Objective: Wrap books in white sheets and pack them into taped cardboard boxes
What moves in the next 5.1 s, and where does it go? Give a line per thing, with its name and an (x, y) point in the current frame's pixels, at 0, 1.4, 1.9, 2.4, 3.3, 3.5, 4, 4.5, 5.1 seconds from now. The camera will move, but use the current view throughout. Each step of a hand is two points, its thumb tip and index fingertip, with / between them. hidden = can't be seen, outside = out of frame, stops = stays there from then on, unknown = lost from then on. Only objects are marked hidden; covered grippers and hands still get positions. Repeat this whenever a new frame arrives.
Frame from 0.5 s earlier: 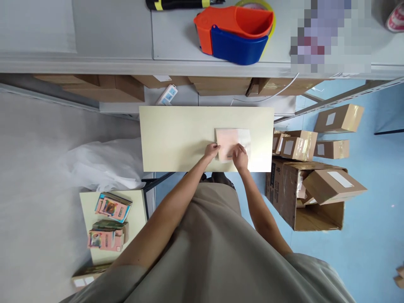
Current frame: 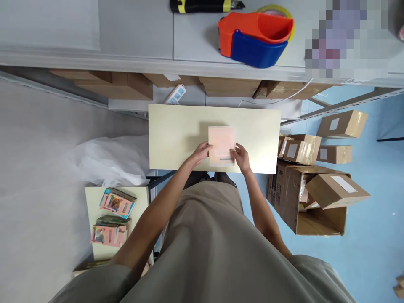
pink book wrapped in white sheet: (222, 145) (159, 125) stops
large flattened cardboard box with handwritten numbers: (95, 269) (95, 269) (95, 269) (95, 269) (95, 269) (95, 269) (116, 294) (110, 300) (104, 301)
left hand: (215, 146)/(213, 147) (153, 127)/(148, 129) (136, 133)/(135, 131) (117, 198)/(118, 193) (132, 294)/(132, 288) (145, 284)/(129, 291) (144, 289)/(131, 288) (132, 302)/(117, 298) outside
right hand: (230, 148)/(232, 143) (165, 133)/(169, 126) (160, 133)/(168, 126) (147, 169)/(148, 160) (130, 277)/(133, 263) (134, 276)/(138, 264) (147, 269)/(149, 266) (135, 286)/(138, 277) outside/(104, 299)

